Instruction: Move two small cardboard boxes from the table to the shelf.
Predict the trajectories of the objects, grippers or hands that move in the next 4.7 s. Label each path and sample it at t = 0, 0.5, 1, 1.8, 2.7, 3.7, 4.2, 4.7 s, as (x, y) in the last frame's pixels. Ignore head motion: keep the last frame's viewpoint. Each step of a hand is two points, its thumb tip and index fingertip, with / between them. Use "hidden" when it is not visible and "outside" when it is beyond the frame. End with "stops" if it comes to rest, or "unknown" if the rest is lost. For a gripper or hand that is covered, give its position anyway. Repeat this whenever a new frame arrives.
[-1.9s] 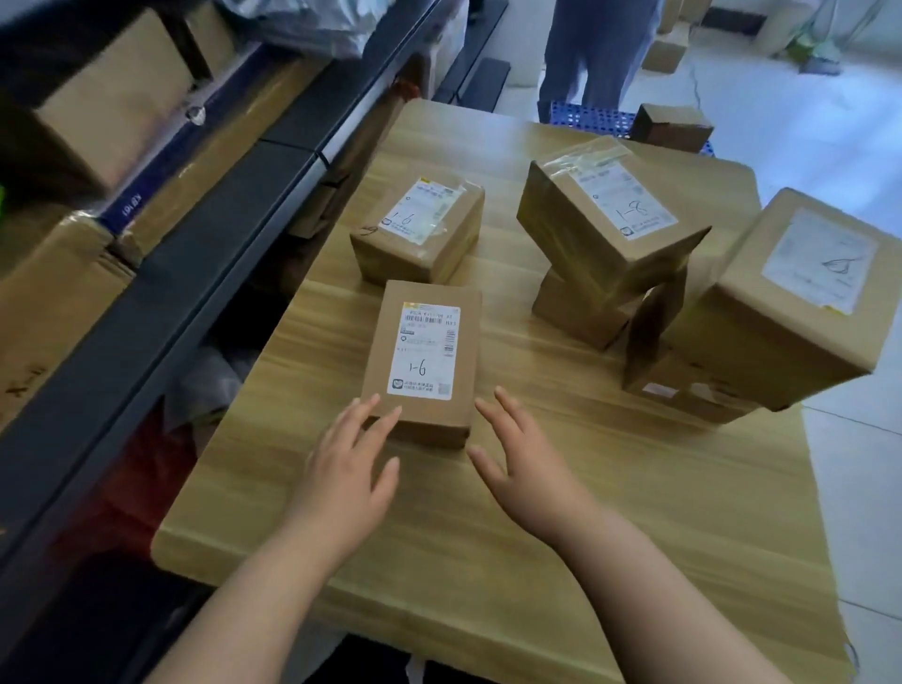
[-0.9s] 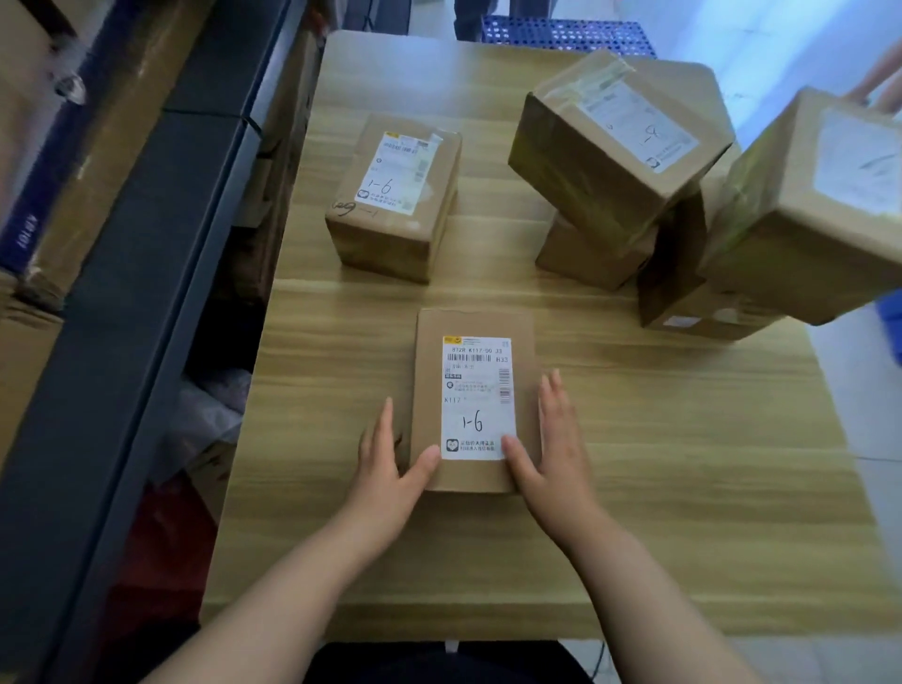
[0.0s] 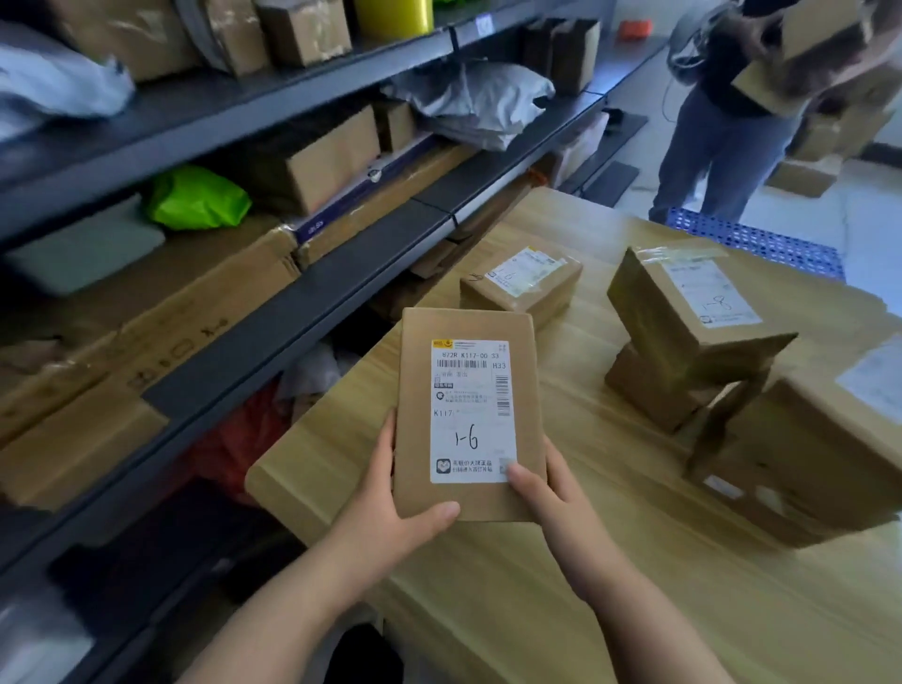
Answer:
small cardboard box labeled 1-6: (469, 415) (112, 640) hidden hidden hidden hidden hidden hidden
left hand: (456, 501)/(394, 399) outside unknown
right hand: (506, 472)/(504, 420) outside/(227, 575) unknown

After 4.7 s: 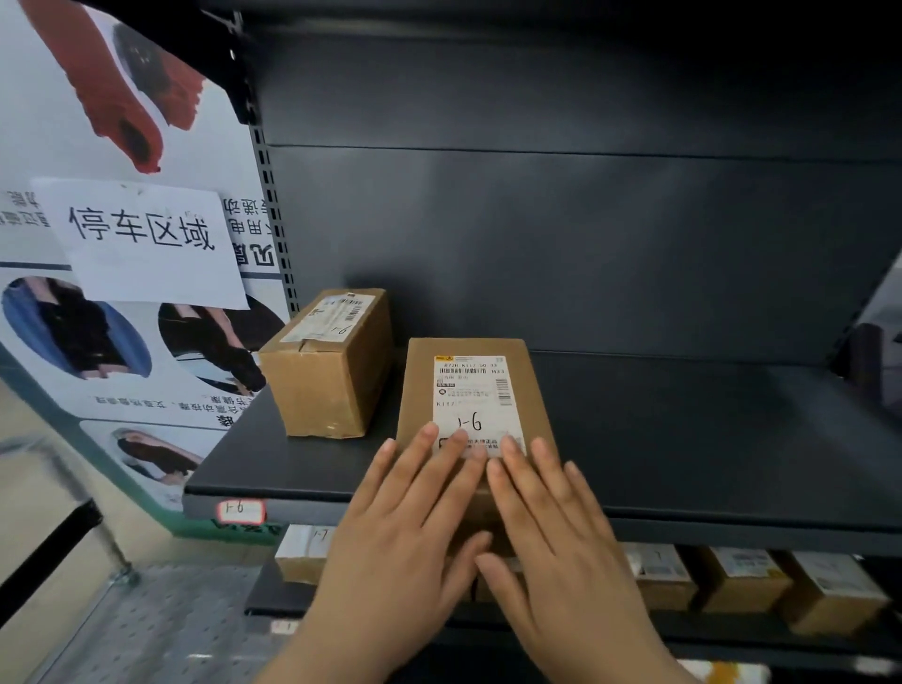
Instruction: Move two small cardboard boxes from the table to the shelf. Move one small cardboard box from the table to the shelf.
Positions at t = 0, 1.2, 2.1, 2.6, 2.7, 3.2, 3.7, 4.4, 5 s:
small cardboard box labeled 1-6: (474, 420) (452, 364) hidden hidden hidden hidden hidden hidden hidden
left hand: (482, 531)/(474, 449) (471, 439)/(472, 376) unknown
right hand: (480, 538)/(492, 451) (481, 443)/(511, 366) unknown

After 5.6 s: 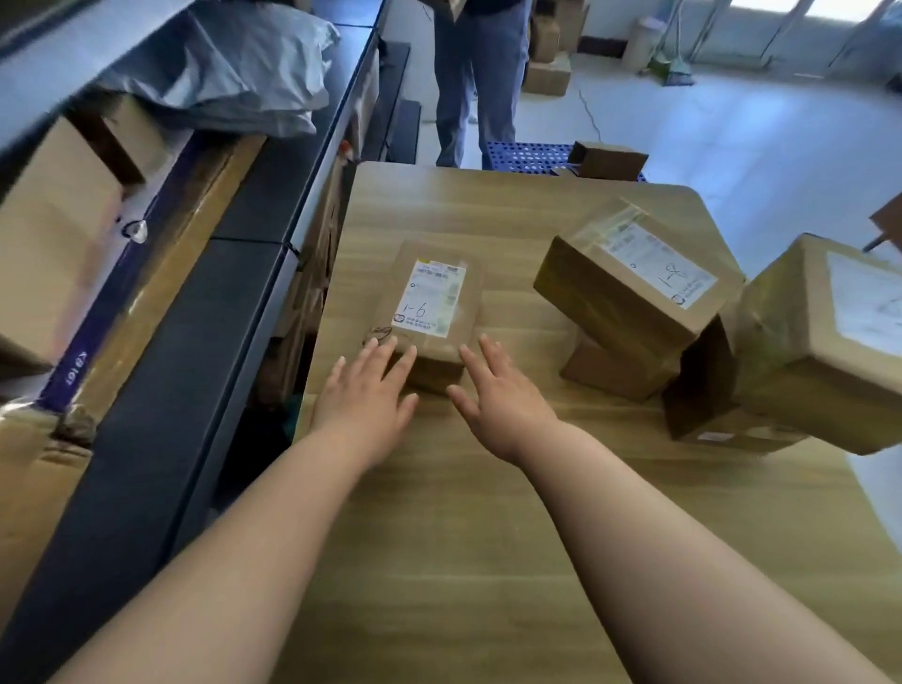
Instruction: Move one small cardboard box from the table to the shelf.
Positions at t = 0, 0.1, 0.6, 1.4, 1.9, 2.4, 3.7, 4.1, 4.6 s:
taped cardboard box labeled 1-6 with black scribble: (428, 313) (428, 313) (431, 314) (465, 466) (476, 504) (469, 516) hidden hidden hidden
left hand: (417, 384)/(410, 334) (412, 372)/(407, 324) (412, 390)/(404, 343) (438, 560)/(432, 496) (434, 575)/(389, 523) (489, 636)/(431, 562) unknown
right hand: (448, 382)/(462, 338) (442, 378)/(457, 338) (424, 381)/(451, 352) (510, 556)/(524, 508) (551, 569)/(571, 527) (527, 609)/(524, 559) unknown

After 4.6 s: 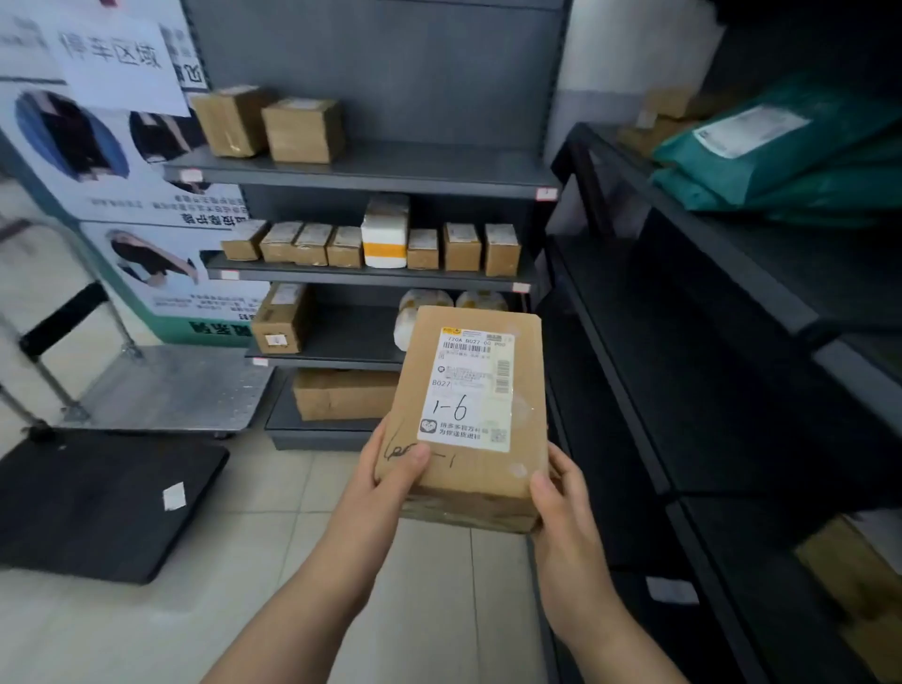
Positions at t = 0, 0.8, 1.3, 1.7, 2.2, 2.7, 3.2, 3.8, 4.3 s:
taped cardboard box labeled 1-6 with black scribble: (467, 415) (335, 177) (352, 109) (364, 110) (355, 100) (358, 112) (362, 111) (360, 103) (344, 97)
left hand: (446, 446)/(426, 405) (310, 191)/(309, 185) (328, 121)/(328, 115) (343, 106)/(339, 112) (350, 102)/(338, 75) (364, 133)/(365, 124) (364, 127)/(366, 119) (365, 120)/(364, 101) (346, 128)/(350, 102)
right hand: (530, 479)/(529, 436) (361, 194)/(381, 202) (384, 112)/(391, 126) (395, 107)/(395, 117) (374, 98)/(392, 83) (361, 121)/(378, 109) (362, 118)/(377, 108) (359, 108)/(378, 93) (337, 115)/(371, 108)

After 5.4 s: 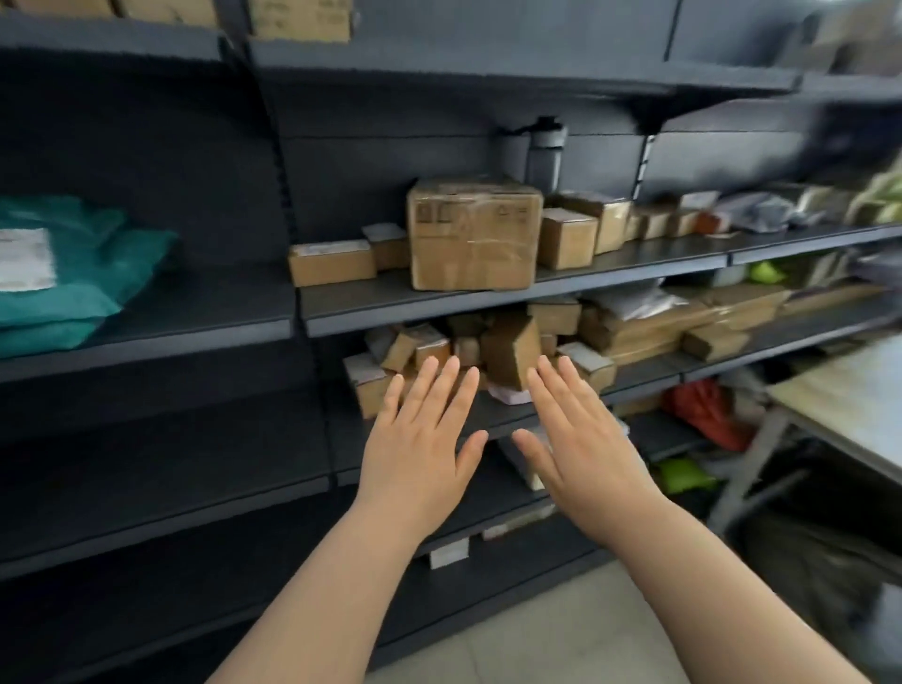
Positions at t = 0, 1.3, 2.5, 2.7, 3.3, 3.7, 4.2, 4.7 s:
left hand: (485, 426)/(471, 361) outside outside outside outside outside outside outside
right hand: (520, 429)/(533, 354) outside outside outside outside outside outside outside

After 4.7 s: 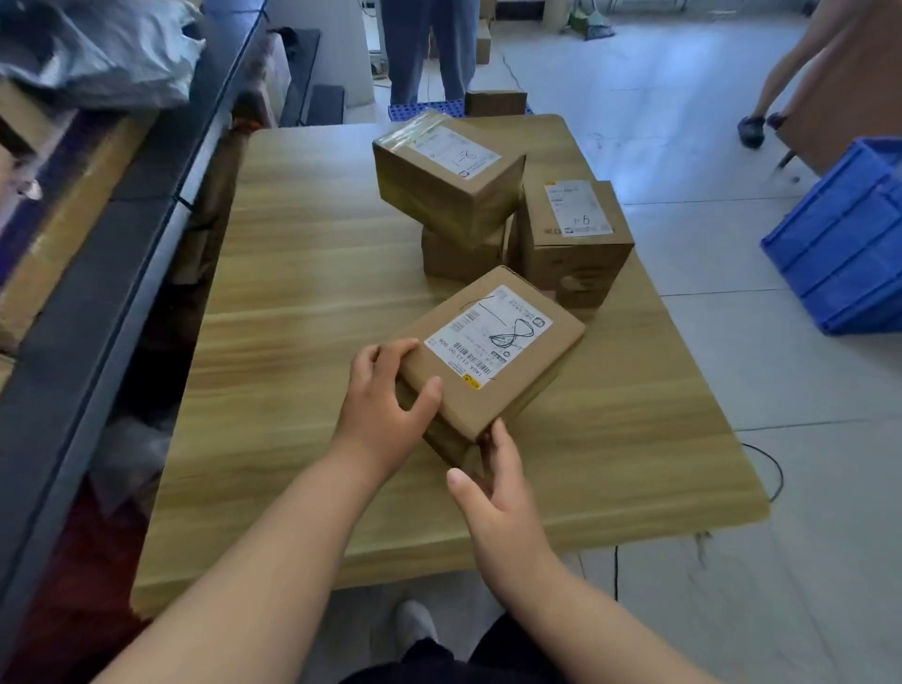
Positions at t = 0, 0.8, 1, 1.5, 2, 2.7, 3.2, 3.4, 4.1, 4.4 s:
small cardboard box with large handwritten 8: (486, 361) (428, 414) (426, 405) (416, 422) (417, 425) (321, 403) outside outside hidden hidden
left hand: (439, 382)/(421, 342) (414, 482)/(415, 424) (362, 446)/(393, 396) (349, 419)/(360, 369) (365, 454)/(389, 449) (289, 456)/(281, 438) outside outside unknown
right hand: (444, 471)/(485, 414) (473, 419)/(468, 382) (462, 439)/(467, 422) (424, 506)/(422, 492) (461, 427)/(461, 416) (369, 413)/(370, 378) outside outside unknown

